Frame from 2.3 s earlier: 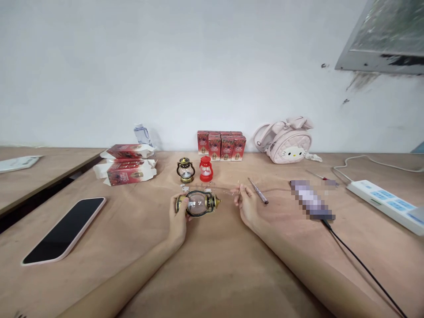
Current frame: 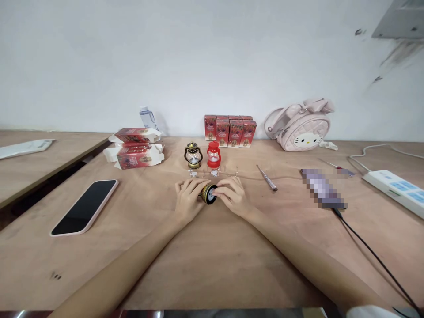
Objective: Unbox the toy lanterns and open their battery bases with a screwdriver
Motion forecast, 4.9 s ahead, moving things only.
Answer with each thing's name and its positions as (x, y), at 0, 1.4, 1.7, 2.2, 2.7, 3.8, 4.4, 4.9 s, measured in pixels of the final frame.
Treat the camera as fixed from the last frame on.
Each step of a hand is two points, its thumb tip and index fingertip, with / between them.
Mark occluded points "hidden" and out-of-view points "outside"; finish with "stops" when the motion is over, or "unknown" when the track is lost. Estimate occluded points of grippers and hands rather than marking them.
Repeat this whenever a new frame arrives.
gold and black toy lantern: (206, 192) (211, 196) (211, 197) (211, 196) (211, 196) (208, 195) (212, 201) (205, 198)
clear-handled screwdriver: (267, 178) (267, 178) (267, 178) (267, 178) hidden (246, 217) (246, 222) (252, 193)
left hand: (205, 191)/(210, 183) (209, 195)/(214, 188) (212, 195)/(214, 188) (209, 195)/(213, 188) (207, 197)/(212, 188) (208, 196)/(213, 183) (215, 205)/(220, 186) (209, 203)/(211, 181)

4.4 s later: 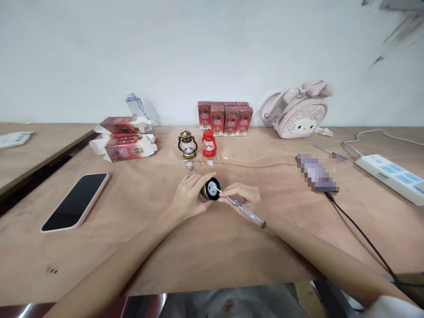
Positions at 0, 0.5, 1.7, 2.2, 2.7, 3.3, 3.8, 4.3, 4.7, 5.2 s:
gold and black toy lantern: (209, 190) (201, 187) (203, 192) (203, 192) (203, 193) (202, 192) (202, 191) (202, 189) stops
clear-handled screwdriver: (242, 209) (249, 180) (249, 195) (247, 192) (249, 203) (248, 209) (249, 210) (248, 197) (245, 190) (245, 197)
small white battery cover: (214, 190) (207, 185) (208, 189) (208, 190) (209, 190) (208, 189) (207, 187) (207, 187) (205, 187) (204, 185)
left hand: (211, 194)/(216, 175) (206, 192)/(206, 170) (213, 196)/(210, 176) stops
right hand: (221, 201)/(220, 199) (218, 185)/(223, 186) (213, 200)/(222, 198) (212, 195)/(218, 199) (210, 197)/(208, 200) (209, 199)/(206, 200) (210, 199)/(210, 206) (212, 195)/(218, 198) (213, 197)/(224, 192) (211, 199)/(223, 195)

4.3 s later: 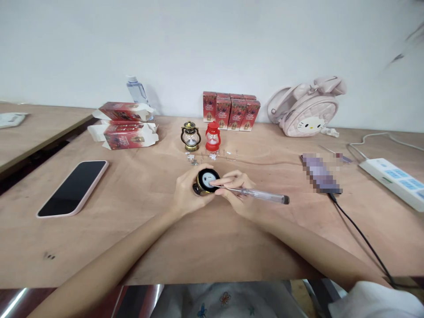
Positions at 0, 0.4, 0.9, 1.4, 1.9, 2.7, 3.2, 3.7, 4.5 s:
gold and black toy lantern: (205, 183) (204, 183) (203, 181) (203, 183) (205, 184) (206, 182) (204, 180) (203, 178) (202, 174)
clear-handled screwdriver: (254, 193) (251, 186) (251, 193) (251, 189) (255, 194) (251, 213) (247, 216) (251, 199) (263, 173)
small white battery cover: (211, 180) (209, 180) (208, 178) (208, 180) (209, 182) (210, 180) (209, 177) (230, 153) (230, 153)
left hand: (216, 188)/(212, 170) (214, 190)/(212, 171) (218, 190)/(212, 170) (213, 191)/(213, 171) (215, 192)/(214, 172) (223, 194)/(214, 171) (223, 191)/(213, 169) (210, 185)/(208, 164) (211, 179)/(208, 162)
right hand: (216, 190)/(222, 192) (218, 192)/(229, 187) (216, 193)/(228, 190) (216, 190)/(228, 189) (215, 189)/(217, 195) (211, 193)/(221, 202) (208, 193)/(217, 199) (219, 176)/(225, 179) (264, 177)/(268, 179)

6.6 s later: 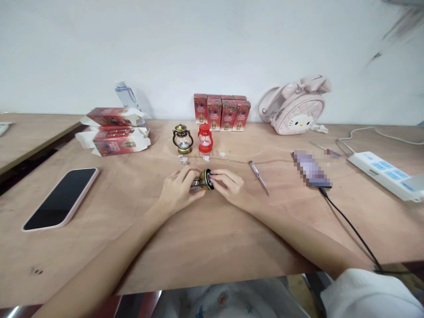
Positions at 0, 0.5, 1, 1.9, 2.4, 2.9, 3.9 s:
gold and black toy lantern: (201, 181) (201, 180) (202, 180) (203, 176) (227, 163) (226, 129) (221, 140)
left hand: (204, 187)/(200, 177) (205, 187)/(200, 177) (205, 187)/(200, 176) (206, 182)/(201, 172) (226, 157)/(231, 160) (232, 131)/(232, 136) (231, 172)/(235, 165)
right hand: (214, 181)/(209, 181) (215, 181)/(210, 181) (214, 178)/(210, 179) (219, 166)/(219, 163) (220, 161)/(220, 162) (227, 166)/(234, 170) (213, 198)/(221, 200)

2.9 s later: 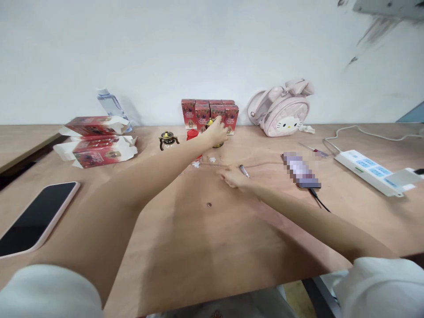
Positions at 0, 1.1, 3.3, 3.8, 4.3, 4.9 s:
gold and black toy lantern: (215, 134) (210, 143) stops
left hand: (221, 136)/(221, 140) (221, 177)/(226, 170) (221, 185)/(225, 173) (221, 184)/(226, 174) (220, 185)/(223, 179) (219, 185)/(221, 181)
right hand: (217, 171)/(224, 176) (203, 206)/(212, 208) unknown

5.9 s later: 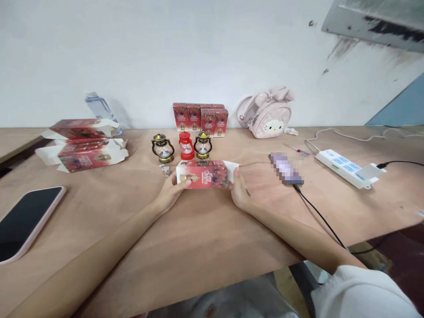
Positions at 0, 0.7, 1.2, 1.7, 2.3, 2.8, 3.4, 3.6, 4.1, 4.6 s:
red lantern box: (205, 175) (194, 168) (202, 173) (198, 168) (183, 161) (182, 167) (180, 178) (179, 183) (172, 197) (180, 199)
black toy lantern: hidden hidden hidden (221, 169) (249, 142) (231, 145) (228, 148) stops
left hand: (192, 179)/(192, 171) (180, 168)/(186, 167) (190, 189)/(187, 166) (185, 178)/(184, 166) (167, 164)/(172, 164) unknown
right hand: (233, 170)/(220, 164) (225, 173)/(215, 169) (219, 179)/(216, 177) (226, 167)/(227, 169) (264, 126)/(269, 128) (236, 129)/(235, 129) (225, 136)/(220, 134) (214, 179)/(210, 167) (196, 212)/(204, 191) (202, 210)/(211, 187)

